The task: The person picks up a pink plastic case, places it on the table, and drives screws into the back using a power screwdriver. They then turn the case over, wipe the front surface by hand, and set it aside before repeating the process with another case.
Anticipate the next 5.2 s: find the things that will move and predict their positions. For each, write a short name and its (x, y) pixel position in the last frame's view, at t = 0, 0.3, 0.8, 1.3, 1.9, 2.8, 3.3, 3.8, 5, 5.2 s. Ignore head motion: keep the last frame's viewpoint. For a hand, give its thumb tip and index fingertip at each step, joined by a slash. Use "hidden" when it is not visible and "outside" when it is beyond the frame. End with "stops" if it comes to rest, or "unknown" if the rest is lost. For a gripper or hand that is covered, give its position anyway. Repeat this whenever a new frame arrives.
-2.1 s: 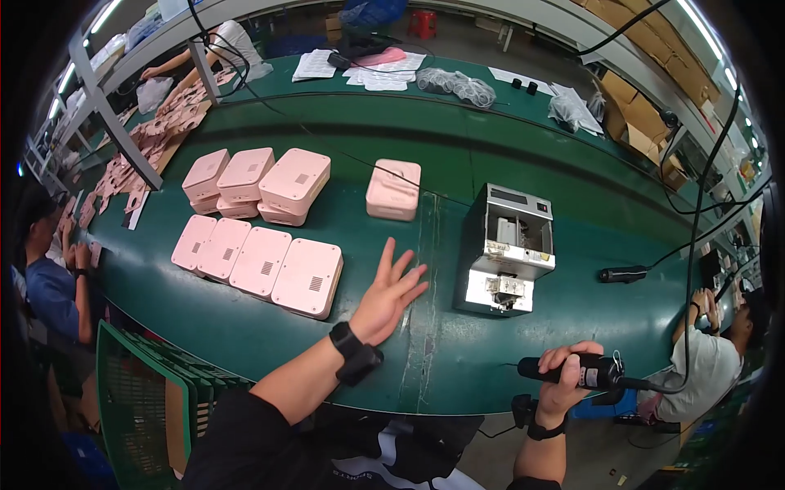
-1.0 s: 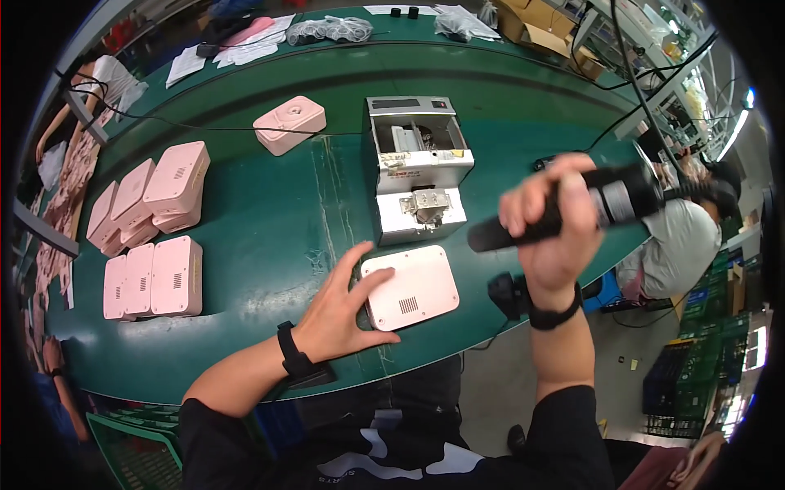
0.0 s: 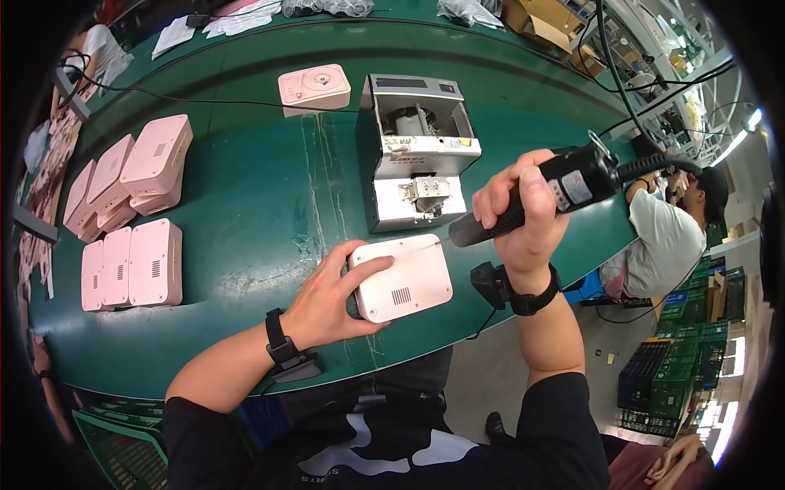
black power screwdriver: (540, 195) (534, 185) (525, 174) (499, 183) (520, 162) (423, 175) (429, 178) (419, 192) (550, 267) (549, 264)
right hand: (527, 171)/(518, 174) (515, 155)/(507, 158) (518, 139)/(498, 137) (482, 156)/(471, 160) (521, 122)/(502, 123) (352, 178)/(372, 182) (353, 193)/(370, 192) (343, 200)/(364, 196) (560, 254)/(538, 237) (555, 252)/(535, 237)

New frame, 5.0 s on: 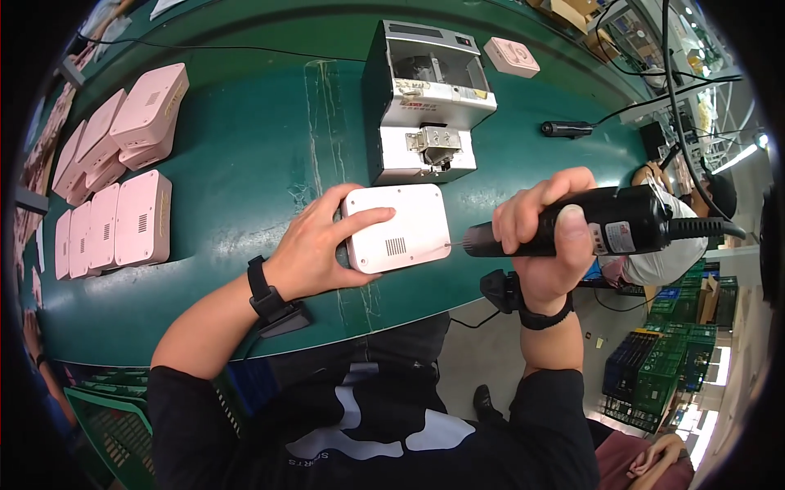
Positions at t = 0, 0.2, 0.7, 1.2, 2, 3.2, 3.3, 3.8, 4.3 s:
black power screwdriver: (570, 225) (568, 223) (584, 161) (577, 152) (534, 249) (431, 277) (424, 269) (641, 259) (561, 194)
pink plastic case: (397, 227) (396, 224) (395, 220) (391, 221) (388, 223) (383, 224) (382, 223) (358, 270) (227, 147)
left hand: (368, 272)/(393, 214) (368, 268)/(394, 211) (368, 266)/(392, 207) (368, 266)/(389, 208) (368, 267)/(391, 209) (378, 269)/(395, 211) (377, 265)/(394, 210) (358, 302)/(367, 232) (234, 183)/(277, 200)
right hand: (583, 211)/(558, 193) (576, 210)/(553, 193) (591, 125)/(562, 119) (591, 114)/(552, 106) (533, 252)/(508, 212) (416, 325)/(434, 216) (404, 307)/(430, 213) (719, 275)/(674, 198) (568, 166)/(562, 162)

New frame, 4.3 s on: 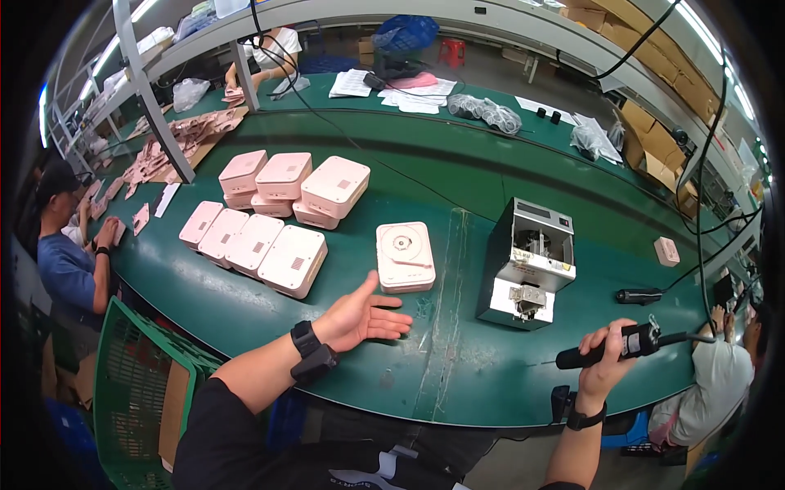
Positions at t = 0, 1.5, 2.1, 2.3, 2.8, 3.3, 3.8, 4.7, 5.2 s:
black power screwdriver: (608, 348) (606, 354) (604, 352) (606, 360) (620, 329) (608, 284) (614, 289) (596, 305) (610, 300)
pink plastic case: (405, 256) (446, 170) stops
pink plastic case: (283, 174) (283, 174) (282, 174) (312, 199) (481, 364) (482, 353) stops
pink plastic case: (335, 185) (363, 207) stops
left hand: (384, 277)/(404, 303) (381, 244)/(373, 209) (298, 194)/(282, 165) (313, 235)/(306, 195) (444, 387)/(487, 363) (446, 382)/(479, 338) (446, 381)/(478, 335) (446, 377)/(479, 334) (448, 378)/(479, 343)
right hand: (617, 325)/(615, 323) (611, 334)/(611, 331) (613, 334)/(612, 330) (614, 341)/(613, 336) (635, 305)/(625, 302) (612, 255)/(601, 256) (628, 261)/(613, 258) (597, 283)/(588, 283) (620, 272)/(607, 271)

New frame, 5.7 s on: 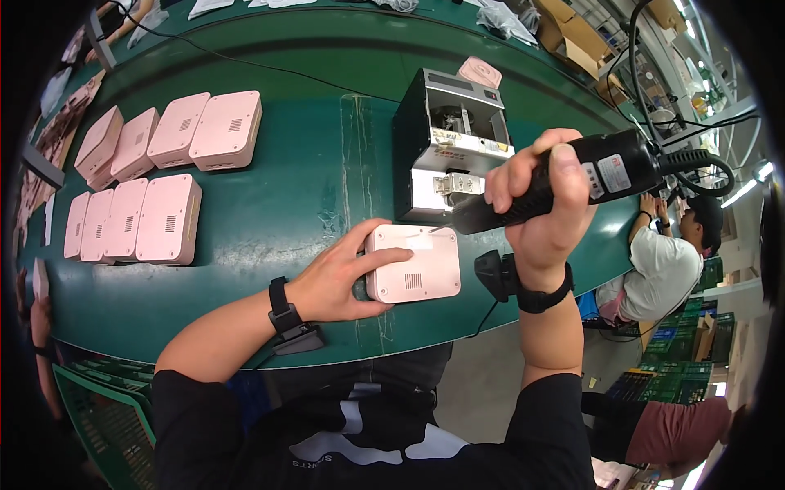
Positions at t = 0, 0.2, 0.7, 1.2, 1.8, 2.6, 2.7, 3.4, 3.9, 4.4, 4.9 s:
black power screwdriver: (558, 183) (532, 181) (539, 190) (569, 179) (539, 190) (588, 260) (587, 263) (587, 251) (580, 249) (554, 293) (584, 213)
pink plastic case: (413, 263) (414, 266) (419, 265) (455, 262) (451, 262) (426, 261) stops
left hand: (383, 304)/(411, 256) (384, 304)/(412, 258) (386, 307)/(413, 260) (423, 296)/(453, 251) (422, 297)/(455, 255) (392, 297)/(422, 254) stops
right hand: (563, 147)/(541, 143) (529, 151)/(512, 150) (529, 160)/(514, 156) (564, 142)/(548, 139) (524, 164)/(511, 167) (607, 231)/(585, 220) (605, 240)/(584, 227) (604, 232)/(580, 217) (610, 219)/(575, 205) (563, 293)/(542, 263) (614, 189)/(581, 172)

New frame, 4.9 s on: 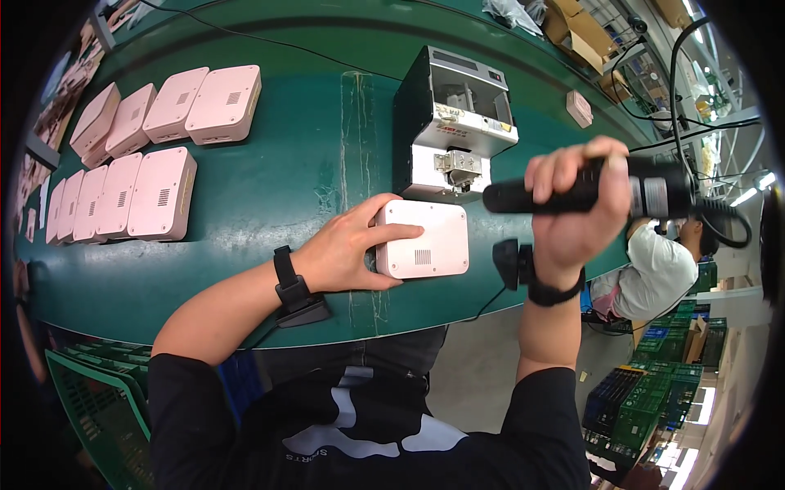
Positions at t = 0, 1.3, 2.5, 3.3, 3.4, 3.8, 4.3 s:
black power screwdriver: (589, 190) (510, 279) (570, 226) (565, 238) (562, 228) (520, 199) (530, 198)
pink plastic case: (423, 239) (415, 237) (337, 192) outside stops
left hand: (392, 276)/(422, 233) (395, 277)/(423, 230) (285, 196)/(329, 202) (248, 36)/(240, 37) (205, 24)/(193, 30) (160, 1)/(149, 17) unknown
right hand: (619, 166)/(586, 149) (517, 297)/(498, 233) (571, 204)/(573, 197) (581, 215)/(573, 214) (578, 204)/(570, 207) (521, 184)/(527, 184) (500, 178)/(513, 133)

